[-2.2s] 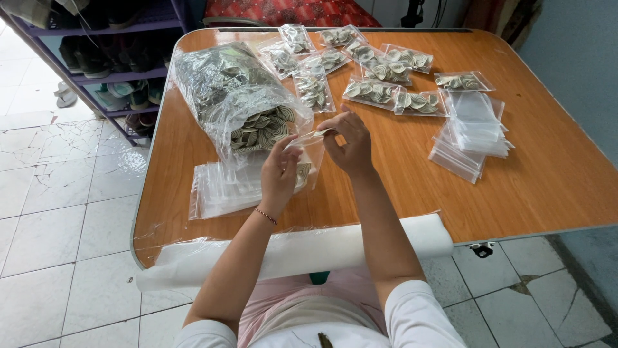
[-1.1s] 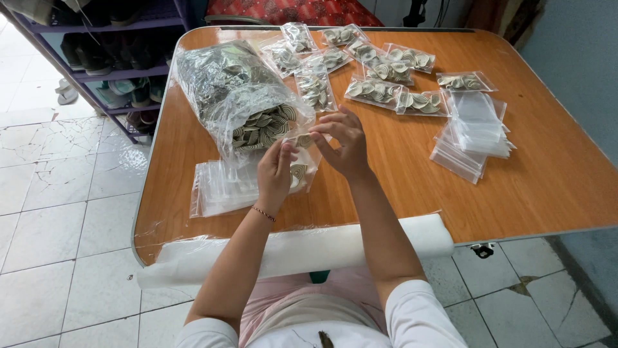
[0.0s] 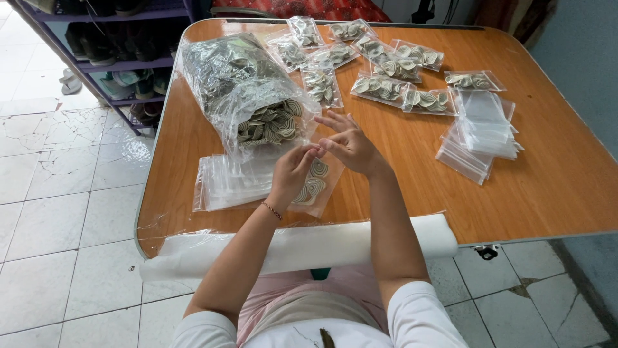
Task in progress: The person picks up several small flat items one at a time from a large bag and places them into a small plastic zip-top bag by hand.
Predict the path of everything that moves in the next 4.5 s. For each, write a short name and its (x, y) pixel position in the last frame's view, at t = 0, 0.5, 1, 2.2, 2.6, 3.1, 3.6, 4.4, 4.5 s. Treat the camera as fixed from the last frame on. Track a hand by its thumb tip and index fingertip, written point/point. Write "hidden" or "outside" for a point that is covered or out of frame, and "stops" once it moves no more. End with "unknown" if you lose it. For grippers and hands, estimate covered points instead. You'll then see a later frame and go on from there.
small clear zip-top bag: (317, 182) (317, 184) (316, 185) (293, 157) (306, 118) stops
spiral-striped oval chip: (318, 168) (320, 172) (323, 174) (299, 162) (301, 132) (298, 133) (301, 129) stops
left hand: (316, 151)/(320, 148) (317, 152)/(319, 148) (322, 158)/(319, 151) (287, 134)/(287, 123) (305, 152)/(298, 126) (298, 145)/(296, 133) (293, 144)/(295, 129) (292, 141)/(293, 125) (301, 148)/(302, 131)
right hand: (317, 142)/(314, 154) (314, 139)/(318, 153) (316, 140)/(322, 153) (308, 146)/(305, 144) (318, 129)/(315, 126) (306, 144)/(305, 138) (309, 134)/(306, 133) (311, 129)/(306, 136) (312, 129)/(308, 137)

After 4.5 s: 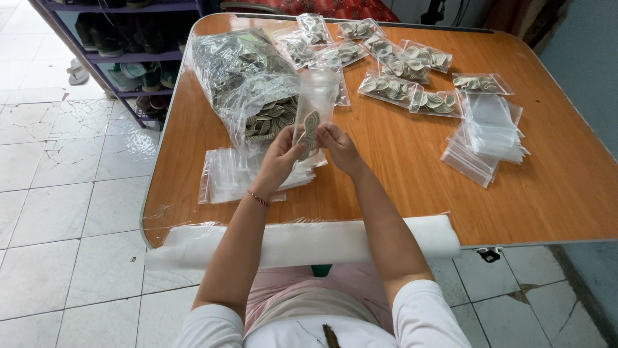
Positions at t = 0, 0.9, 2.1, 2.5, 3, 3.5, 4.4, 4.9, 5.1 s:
small clear zip-top bag: (314, 114) (314, 121) (319, 133) (314, 129) (242, 105) (186, 105) (255, 118) (313, 146) (313, 146)
spiral-striped oval chip: (311, 124) (308, 124) (320, 135) (317, 133) (251, 109) (204, 115) (260, 125) (308, 154) (308, 156)
left hand: (308, 145)/(309, 128) (303, 136)/(301, 136) (307, 145)/(304, 141) (308, 140)/(313, 127) (239, 119)/(232, 102) (196, 127)/(185, 111) (244, 120)/(253, 109) (304, 144)/(305, 143) (303, 146)/(301, 149)
right hand: (320, 127)/(314, 134) (315, 130)/(315, 125) (317, 128)/(316, 127) (333, 119)/(323, 117) (311, 134)/(305, 130) (279, 127)/(268, 114) (363, 119)/(374, 96) (366, 115)/(374, 105) (364, 114)/(366, 108)

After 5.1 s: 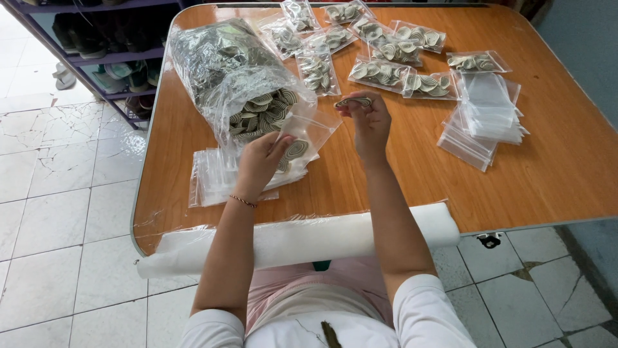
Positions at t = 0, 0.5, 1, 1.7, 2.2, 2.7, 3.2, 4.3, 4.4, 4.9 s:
small clear zip-top bag: (301, 138) (299, 139) (300, 138) (301, 147) (298, 149) (297, 151) (295, 152) (285, 141) (280, 137) (280, 123)
spiral-striped oval chip: (296, 149) (295, 148) (297, 148) (299, 153) (296, 153) (298, 156) (294, 157) (290, 151) (288, 147) (292, 129)
spiral-striped oval chip: (354, 102) (333, 113) (329, 114) (313, 125) (305, 134) (307, 135) (297, 131) (277, 135) (274, 134) (279, 123)
left hand: (290, 139)/(289, 142) (288, 134)/(290, 137) (289, 135)/(294, 135) (295, 140)/(297, 135) (292, 140)/(297, 134) (294, 143)/(298, 136) (290, 139)/(293, 140) (285, 133)/(279, 121) (281, 132)/(275, 120) (293, 137)/(270, 115)
right hand: (350, 101)/(353, 95) (332, 112)/(330, 108) (330, 114)/(322, 108) (326, 117)/(323, 115) (312, 133)/(318, 127) (319, 127)/(316, 134) (312, 128)/(309, 124) (321, 119)/(331, 95) (306, 130)/(307, 106) (297, 137)/(294, 120)

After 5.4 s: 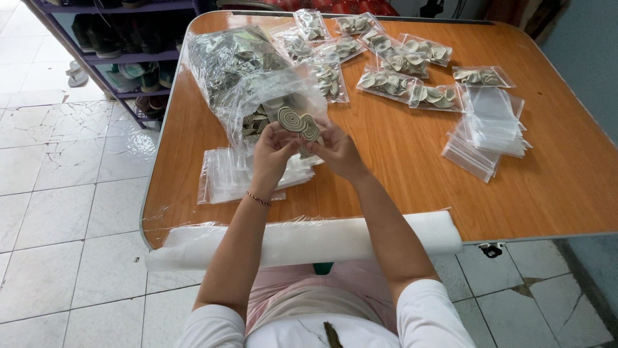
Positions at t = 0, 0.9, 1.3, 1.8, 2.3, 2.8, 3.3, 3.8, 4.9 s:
small clear zip-top bag: (292, 116) (288, 127) (291, 131) (292, 131) (303, 126) (292, 141) (296, 136) (293, 135) (290, 120)
spiral-striped oval chip: (291, 119) (283, 132) (294, 133) (296, 135) (305, 129) (292, 147) (299, 141) (300, 149) (292, 128)
left hand: (305, 139)/(291, 125) (284, 128)/(270, 114) (280, 129)/(282, 111) (281, 125)/(281, 123) (296, 138)/(295, 112) (294, 133)/(283, 128) (275, 129)/(285, 115) (302, 138)/(281, 110) (297, 133)/(279, 112)
right hand: (303, 146)/(309, 118) (305, 148)/(306, 144) (312, 147)/(309, 144) (310, 139)/(309, 145) (326, 128)/(320, 124) (307, 145)/(306, 137) (318, 133)/(314, 130) (310, 135)/(310, 133) (301, 155)/(305, 125)

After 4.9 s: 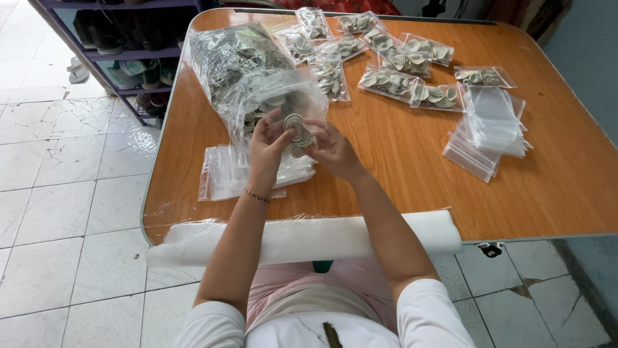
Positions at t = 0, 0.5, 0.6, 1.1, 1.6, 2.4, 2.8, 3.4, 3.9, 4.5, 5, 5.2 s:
small clear zip-top bag: (292, 118) (197, 92) (168, 97) (180, 99) (186, 99) (188, 101) (194, 96) (208, 99) (212, 99) (216, 100) (251, 108) (277, 113)
spiral-striped oval chip: (294, 126) (218, 113) (191, 114) (202, 118) (206, 118) (207, 119) (213, 118) (225, 120) (228, 120) (230, 121) (253, 122) (276, 131)
curled striped chip: hidden hidden hidden hidden hidden hidden hidden hidden hidden hidden (308, 107) (330, 91)
left hand: (299, 131)/(280, 110) (240, 115)/(227, 103) (212, 114)/(199, 104) (226, 118)/(212, 108) (230, 116)/(215, 105) (230, 118)/(218, 108) (236, 119)/(223, 108) (247, 121)/(235, 109) (250, 121)/(238, 109) (251, 122)/(240, 110) (272, 129)/(265, 118) (289, 141)/(284, 136)
right hand: (302, 153)/(307, 123) (326, 127)/(327, 108) (323, 128)/(323, 113) (300, 142)/(297, 131) (276, 120)/(286, 103) (294, 129)/(297, 126) (301, 114)/(295, 98) (294, 106)/(295, 118) (295, 103)/(296, 112) (300, 108)/(301, 112) (318, 110)/(305, 104) (345, 93)/(332, 81)

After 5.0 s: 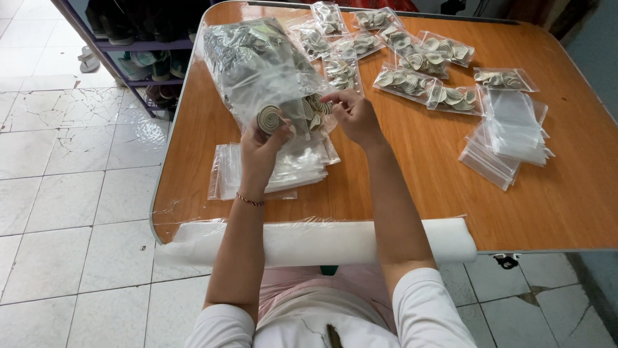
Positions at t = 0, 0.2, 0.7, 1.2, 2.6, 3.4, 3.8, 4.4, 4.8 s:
small clear zip-top bag: (268, 104) (295, 109) (312, 120) (310, 120) (308, 121) (278, 102) (239, 98) stops
spiral-striped oval chip: (270, 119) (293, 129) (301, 137) (299, 138) (299, 137) (276, 124) (250, 118) stops
curled striped chip: (325, 104) (350, 89) (342, 94) (338, 94) (323, 105) (290, 116) (263, 107) stops
left hand: (290, 126)/(282, 115) (306, 139)/(301, 134) (306, 149)/(300, 138) (305, 149)/(300, 140) (306, 149)/(300, 140) (287, 132)/(278, 126) (266, 121)/(255, 121) stops
right hand: (336, 108)/(323, 101) (366, 91)/(352, 78) (351, 93)/(342, 82) (348, 94)/(338, 85) (338, 108)/(341, 106) (354, 90)/(349, 96) (326, 110)/(320, 104) (310, 105)/(310, 107) (315, 103)/(313, 107)

